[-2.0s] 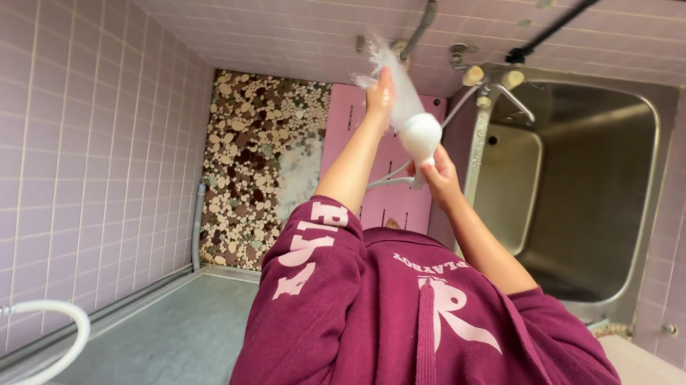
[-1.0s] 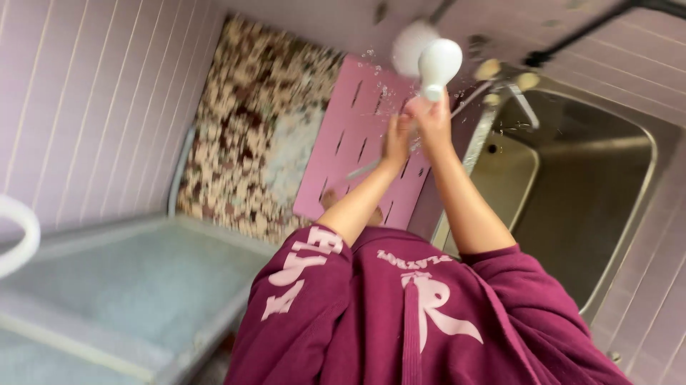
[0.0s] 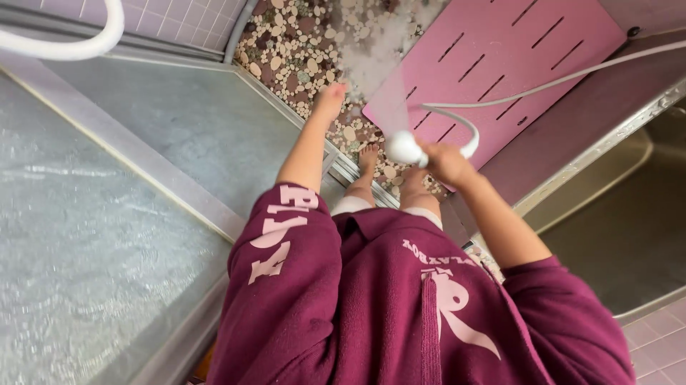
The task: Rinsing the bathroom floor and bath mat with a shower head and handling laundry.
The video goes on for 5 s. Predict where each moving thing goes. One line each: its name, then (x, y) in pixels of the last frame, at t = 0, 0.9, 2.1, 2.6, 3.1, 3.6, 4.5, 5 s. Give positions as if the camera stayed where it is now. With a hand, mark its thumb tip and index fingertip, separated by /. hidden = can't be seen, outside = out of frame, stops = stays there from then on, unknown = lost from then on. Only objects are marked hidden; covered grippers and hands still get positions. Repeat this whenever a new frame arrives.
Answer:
white shower head: (403, 149) (462, 114) (580, 135) (611, 146) (675, 172) (614, 135) (504, 163) (453, 198)
pink slotted bath mat: (493, 70) (480, 66) (487, 59) (465, 14) outside (488, 21) hidden hidden
left hand: (344, 88)/(346, 87) (369, 110)/(364, 102) (418, 39)/(409, 30) unknown
right hand: (421, 168)/(415, 139) (459, 128)/(472, 117) (560, 161)/(590, 142) (584, 178)/(628, 156) (624, 199)/(671, 188) (585, 176)/(623, 148) (500, 196)/(529, 162) (465, 220)/(467, 192)

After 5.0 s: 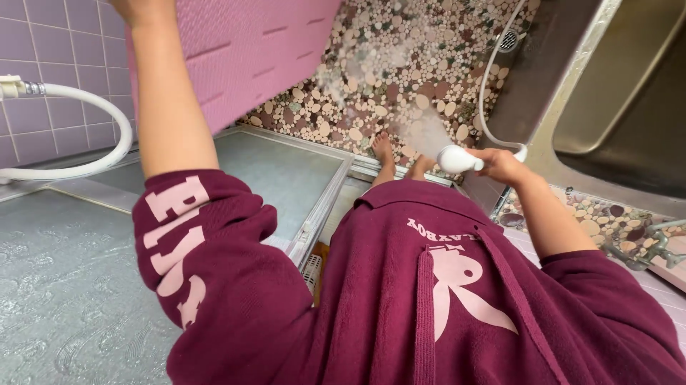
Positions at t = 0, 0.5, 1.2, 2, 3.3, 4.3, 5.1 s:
white shower head: (454, 159) (382, 160) (372, 139) (343, 106) (241, 64) (390, 55) outside
pink slotted bath mat: hidden (216, 70) (214, 65) (192, 76) (150, 54) (194, 14) outside
right hand: (476, 174)/(465, 148) (402, 175)/(387, 152) (393, 158)/(383, 128) (364, 119)/(346, 97) (270, 78)/(246, 49) (407, 82)/(408, 43) outside

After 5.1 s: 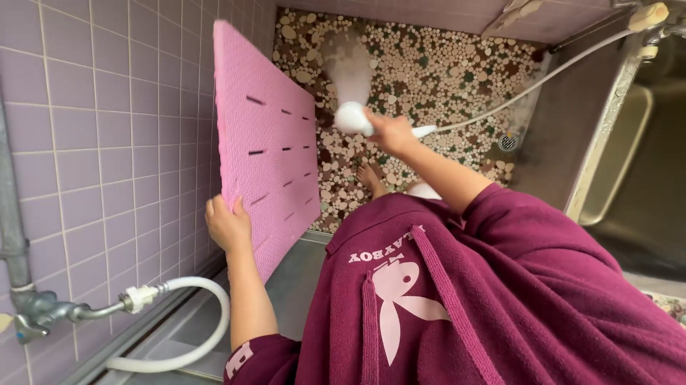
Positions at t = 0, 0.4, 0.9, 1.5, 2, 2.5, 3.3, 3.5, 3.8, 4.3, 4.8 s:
white shower head: (352, 118) (418, 80) (489, 65) (476, 117) (457, 198) (417, 186) (367, 270) (383, 264) (422, 246) (456, 219) (511, 155)
pink slotted bath mat: (268, 155) (287, 86) outside outside outside outside stops
left hand: (241, 199)/(224, 201) (243, 100)/(226, 88) outside outside outside (449, 174)/(444, 177) (393, 166)/(417, 165) (373, 198)/(388, 197) (384, 194)/(395, 194) (410, 160)/(418, 160) (459, 126)/(461, 131)
right hand: (368, 138)/(361, 109) (424, 107)/(433, 75) (481, 92)/(503, 65) (459, 137)/(487, 127) (433, 193)/(450, 203) (393, 186)/(415, 197) (366, 259)/(363, 255) (382, 253)/(378, 247) (411, 247)/(414, 228) (467, 218)/(473, 207) (481, 130)/(487, 136)

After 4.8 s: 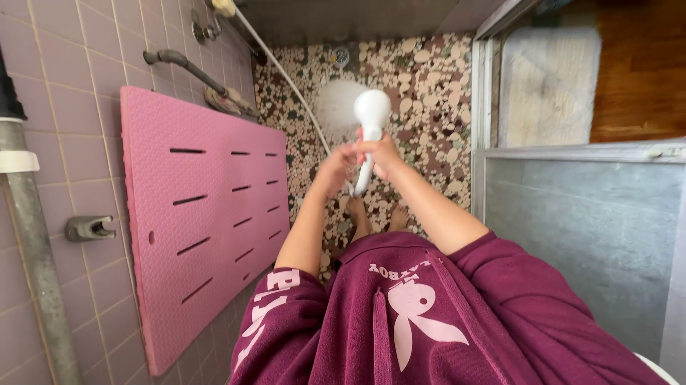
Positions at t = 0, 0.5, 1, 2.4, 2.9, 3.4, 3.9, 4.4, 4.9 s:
white shower head: (372, 110) (357, 103) outside hidden hidden hidden hidden (257, 4) (257, 4)
small white scrap: hidden hidden hidden hidden hidden (466, 62) (446, 61) (392, 51) (480, 40)
small yellow scrap: hidden hidden hidden (341, 52) (341, 52) (341, 52) (332, 57) (384, 33) (500, 6)
left hand: (354, 160)/(357, 152) (314, 60)/(332, 75) (341, 80)/(339, 80) unknown
right hand: (356, 145)/(358, 134) (358, 141)/(355, 129) outside (416, 62)/(422, 58) (429, 59)/(431, 57) (474, 61)/(473, 60) (448, 63)/(449, 60) (392, 53)/(393, 52) (479, 45)/(482, 46)

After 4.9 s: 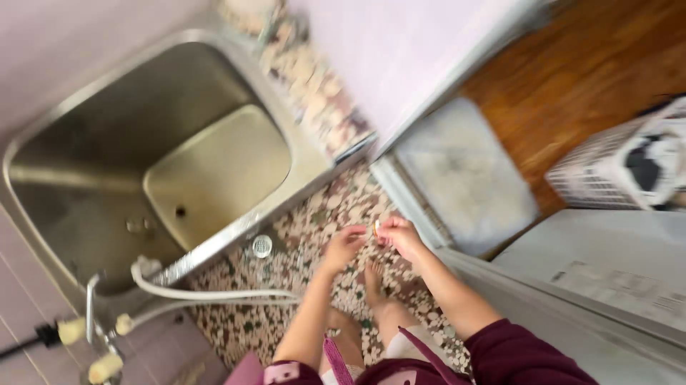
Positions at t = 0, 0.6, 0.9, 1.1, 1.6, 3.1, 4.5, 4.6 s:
small white scrap: (377, 225) (564, 87) outside outside hidden hidden hidden hidden
small yellow scrap: (374, 231) (589, 85) outside outside hidden hidden hidden hidden
left hand: (358, 237)/(359, 229) (314, 258)/(305, 249) (328, 215)/(318, 205) (329, 188)/(317, 181) (417, 187)/(406, 185) outside (281, 354)/(274, 350) (280, 354)/(276, 349)
right hand: (379, 230)/(382, 228) (556, 105)/(565, 97) outside outside outside outside (234, 269)/(235, 270) (230, 262)/(230, 258)

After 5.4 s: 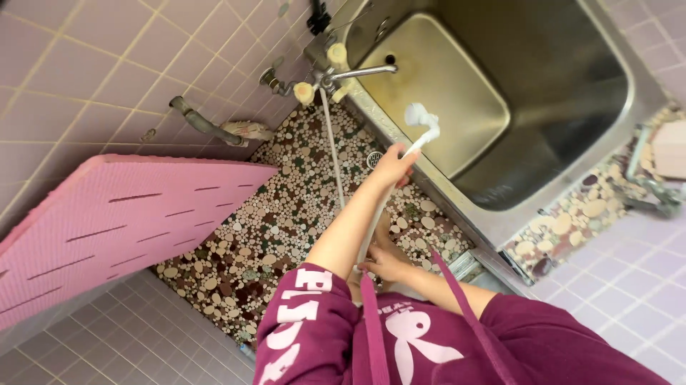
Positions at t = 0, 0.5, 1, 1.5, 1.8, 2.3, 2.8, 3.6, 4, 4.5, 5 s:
white shower head: (419, 117) (456, 116) (516, 202) (553, 334) (538, 313) (513, 215) (410, 165) (355, 185) (289, 171) (233, 165) (262, 156)
left hand: (416, 158)/(411, 156) (356, 262)/(364, 247) (331, 252)/(333, 233) (290, 257)/(287, 245) (350, 275)/(352, 260) (480, 322)/(496, 294) (456, 244)/(454, 235) (415, 236)/(409, 230) (345, 242)/(334, 237) (226, 257)/(217, 248) (229, 251)/(223, 237)
right hand: (375, 234)/(371, 222) (517, 162)/(450, 151) (524, 256)/(501, 238) (560, 383)/(552, 366) (550, 382)/(554, 359) (548, 322)/(571, 299) (520, 243)/(530, 236) (504, 221)/(513, 223) (492, 202)/(491, 198) (54, 17)/(35, 1) unknown

